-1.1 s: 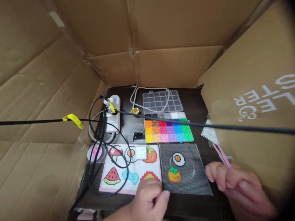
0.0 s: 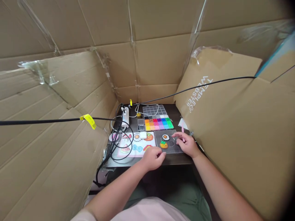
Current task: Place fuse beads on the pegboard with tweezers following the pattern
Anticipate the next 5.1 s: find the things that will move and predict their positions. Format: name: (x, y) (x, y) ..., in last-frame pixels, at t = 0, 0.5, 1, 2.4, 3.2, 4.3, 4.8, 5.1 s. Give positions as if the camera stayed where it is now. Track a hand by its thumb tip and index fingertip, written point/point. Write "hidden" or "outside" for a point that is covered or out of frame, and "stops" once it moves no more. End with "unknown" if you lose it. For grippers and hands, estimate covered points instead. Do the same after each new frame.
pink tweezers: (183, 133) (174, 109) (169, 110) (167, 123) (163, 123) (174, 116) stops
left hand: (167, 155)/(165, 149) (195, 192)/(183, 184) (171, 154)/(162, 158) (159, 131)/(158, 131) (157, 129)/(159, 132) (158, 131)/(158, 136) stops
right hand: (176, 139)/(173, 135) (178, 108)/(173, 103) (174, 108)/(169, 108) (164, 123)/(165, 125) (162, 122)/(160, 123) (171, 115)/(171, 117) stops

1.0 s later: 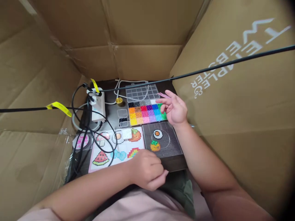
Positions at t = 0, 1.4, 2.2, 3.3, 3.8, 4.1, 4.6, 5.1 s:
pink tweezers: (165, 96) (163, 123) (156, 122) (170, 102) (170, 103) (169, 103) (174, 100) (176, 100)
left hand: (167, 173)/(154, 181) (149, 136)/(149, 134) (146, 132)/(150, 134) (148, 133)/(148, 141) stops
right hand: (174, 94)/(165, 91) (158, 123)/(159, 124) (155, 122)/(152, 121) (166, 101)/(165, 104) (165, 101)/(165, 104) (165, 101)/(164, 104) (170, 97)/(171, 100) (172, 98)/(172, 100)

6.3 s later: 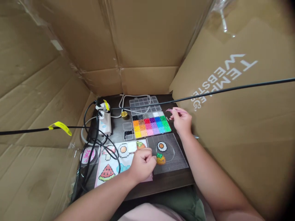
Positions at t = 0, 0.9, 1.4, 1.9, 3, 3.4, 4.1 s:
pink tweezers: (175, 111) (172, 114) (173, 113) (175, 108) (168, 93) (170, 104) hidden
left hand: (159, 154)/(155, 158) (158, 152)/(150, 160) (157, 152)/(153, 157) (157, 151)/(155, 149) (159, 151)/(157, 152) (159, 151)/(157, 152) (160, 150)/(158, 148)
right hand: (172, 109)/(172, 109) (170, 112)/(168, 113) (172, 111)/(169, 113) (173, 107)/(170, 108) (165, 89)/(167, 88) (167, 99)/(165, 102) unknown

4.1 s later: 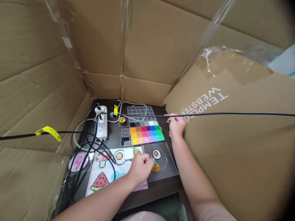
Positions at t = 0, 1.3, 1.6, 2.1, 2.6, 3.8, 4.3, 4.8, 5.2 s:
pink tweezers: hidden (170, 126) (168, 126) (169, 126) (169, 126) (164, 132) (166, 132) (171, 131) (170, 131)
left hand: (156, 158)/(153, 156) (156, 159)/(145, 169) (151, 164)/(142, 167) (150, 168)/(141, 168) (149, 167)/(142, 168) (156, 169)/(146, 170) (151, 199)/(149, 189) (157, 196)/(147, 187) (154, 200)/(147, 190)

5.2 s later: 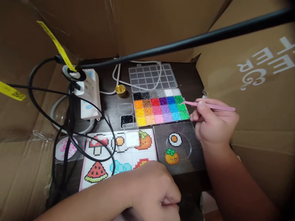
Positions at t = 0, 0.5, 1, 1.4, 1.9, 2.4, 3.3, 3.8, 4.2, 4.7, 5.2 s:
pink tweezers: (208, 106) (209, 106) (210, 106) (211, 105) (214, 103) (215, 103) (212, 108) (191, 108) (198, 114) (170, 102) (166, 104)
small clear box of white beads: (132, 139) (132, 139) (132, 139) (131, 138) (121, 140) stops
left hand: (168, 211)/(158, 202) (174, 195)/(155, 197) (133, 152)/(121, 143) (136, 138)/(117, 122) (128, 141)/(107, 126) (124, 172)/(117, 178) outside/(182, 212) outside outside/(183, 217) unknown
right hand: (198, 101)/(197, 101) (198, 100)/(197, 100) (199, 100)/(196, 101) (200, 99)/(198, 101) (203, 98)/(201, 101) (203, 97)/(205, 101) (205, 100)/(197, 100) (185, 103)/(180, 103) (191, 108)/(184, 107) (163, 99)/(160, 98) (155, 104)/(154, 107)

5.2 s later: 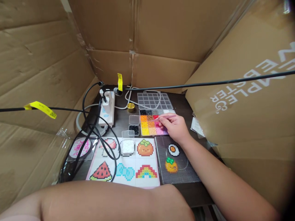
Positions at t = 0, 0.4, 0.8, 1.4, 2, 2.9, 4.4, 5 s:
pink tweezers: (165, 118) (165, 119) (164, 119) (164, 119) (164, 119) (175, 115) (203, 175) (202, 175)
right hand: (158, 117)/(157, 120) (156, 119)/(156, 122) (156, 119)/(155, 122) (156, 120)/(155, 122) (156, 119)/(154, 122) (166, 112)/(166, 114) (193, 170)/(188, 170) (192, 170)/(187, 169)

